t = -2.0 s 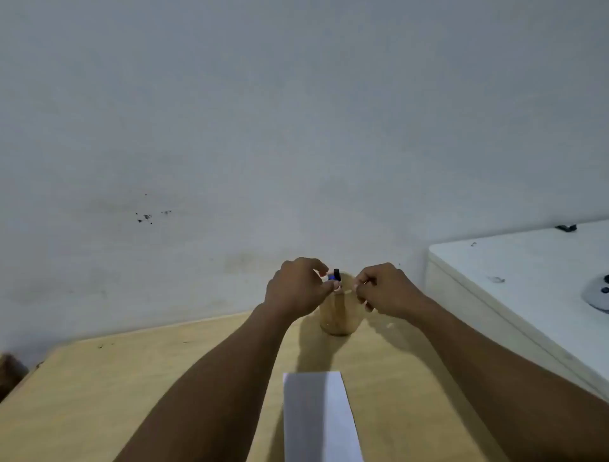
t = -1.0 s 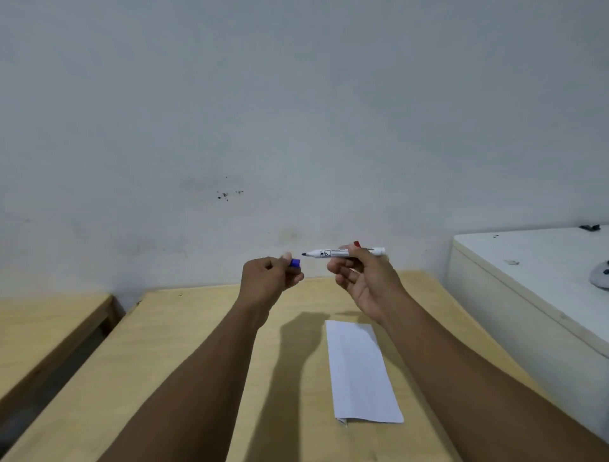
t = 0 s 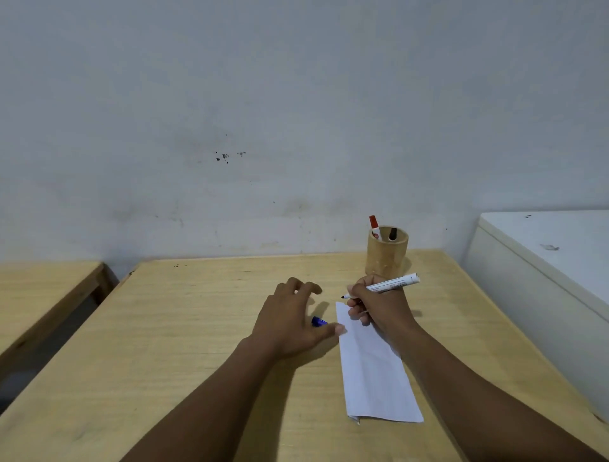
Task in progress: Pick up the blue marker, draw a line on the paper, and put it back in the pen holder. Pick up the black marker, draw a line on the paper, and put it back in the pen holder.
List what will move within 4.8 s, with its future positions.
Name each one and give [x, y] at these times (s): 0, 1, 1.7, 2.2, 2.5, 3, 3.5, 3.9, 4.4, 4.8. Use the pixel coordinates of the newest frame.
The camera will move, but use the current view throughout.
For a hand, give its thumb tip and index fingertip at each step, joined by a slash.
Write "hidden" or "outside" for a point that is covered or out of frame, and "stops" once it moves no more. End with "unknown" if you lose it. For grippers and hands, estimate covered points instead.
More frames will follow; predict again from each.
blue marker with white barrel: [382, 287] [381, 287] [397, 249] [390, 244] [387, 233] [386, 225] [373, 212] [374, 224] [385, 238] [385, 238]
blue marker cap: [319, 322] [318, 322] [336, 240] [340, 229] [349, 222] [351, 212] [339, 206] [355, 206] [383, 230] [383, 230]
black marker with white barrel: [392, 240] [392, 240] hidden hidden hidden hidden hidden [393, 243] [415, 207] [368, 236]
black marker cap: [393, 233] [393, 233] [393, 233] [393, 233] [393, 233] [394, 234] [395, 235] [396, 235] [414, 167] [344, 205]
left hand: [342, 326]/[321, 289] [339, 335]/[326, 312] [330, 233]/[332, 236] [337, 224]/[339, 228] [348, 217]/[351, 222] [349, 213]/[354, 215] [335, 204]/[339, 208] [355, 204]/[354, 208] [391, 177]/[383, 180] [350, 191]/[344, 206]
right hand: [351, 288]/[354, 293] [350, 285]/[353, 296] [378, 241]/[372, 246] [373, 235]/[366, 238] [370, 220]/[367, 225] [372, 212]/[372, 220] [381, 191]/[367, 227] [391, 244]/[394, 241] [412, 175]/[410, 175] [356, 224]/[364, 225]

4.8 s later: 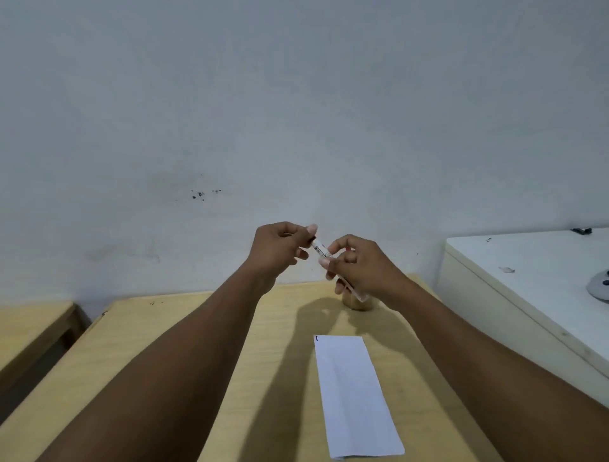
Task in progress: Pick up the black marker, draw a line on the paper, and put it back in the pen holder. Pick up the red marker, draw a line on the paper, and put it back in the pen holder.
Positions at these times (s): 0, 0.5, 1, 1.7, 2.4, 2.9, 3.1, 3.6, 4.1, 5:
black marker with white barrel: [335, 267] [340, 260] [363, 273] [351, 325] [359, 318] [368, 273] [362, 268] [360, 256] [356, 249] [358, 268]
black marker cap: [310, 239] [291, 294] [275, 342] hidden hidden [293, 282] [307, 266] [322, 260] [336, 260] [357, 261]
left hand: [314, 226]/[310, 240] [271, 284]/[262, 296] [282, 349]/[278, 345] [317, 364]/[288, 327] [310, 354]/[285, 326] [290, 277]/[294, 285] [304, 259]/[309, 269] [321, 251]/[323, 260] [340, 225]/[336, 232] [348, 255]/[352, 246]
right hand: [322, 257]/[331, 257] [341, 268]/[344, 263] [338, 271]/[341, 271] [318, 328]/[327, 336] [331, 321]/[329, 327] [346, 267]/[340, 269] [340, 261]/[339, 262] [338, 239]/[334, 258] [402, 228]/[392, 246] [391, 245]/[384, 259]

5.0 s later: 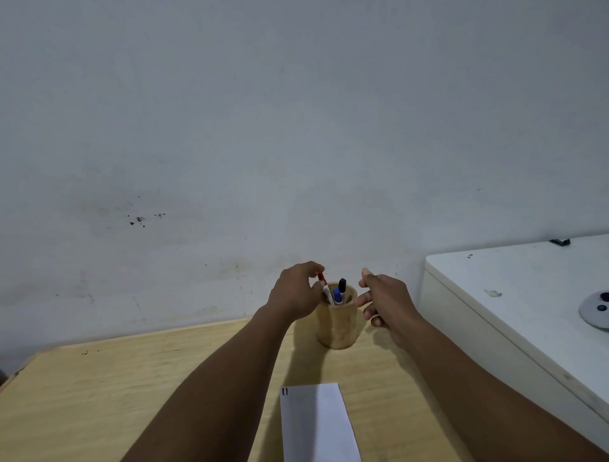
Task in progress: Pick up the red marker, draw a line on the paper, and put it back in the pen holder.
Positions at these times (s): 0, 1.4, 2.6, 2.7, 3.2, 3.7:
red marker with white barrel: [327, 293] [337, 339] [340, 354] [357, 345] [339, 298] [326, 288]
red marker cap: [322, 278] [234, 399] [246, 400] [249, 385] [267, 298] [275, 288]
left hand: [318, 284]/[322, 271] [244, 403]/[244, 411] [280, 407]/[255, 383] [255, 400]/[251, 395] [262, 289]/[274, 306] [270, 278]/[280, 292]
right hand: [365, 271]/[358, 287] [299, 346]/[307, 351] [304, 358]/[306, 364] [317, 342]/[319, 345] [314, 292]/[308, 296] [294, 282]/[291, 289]

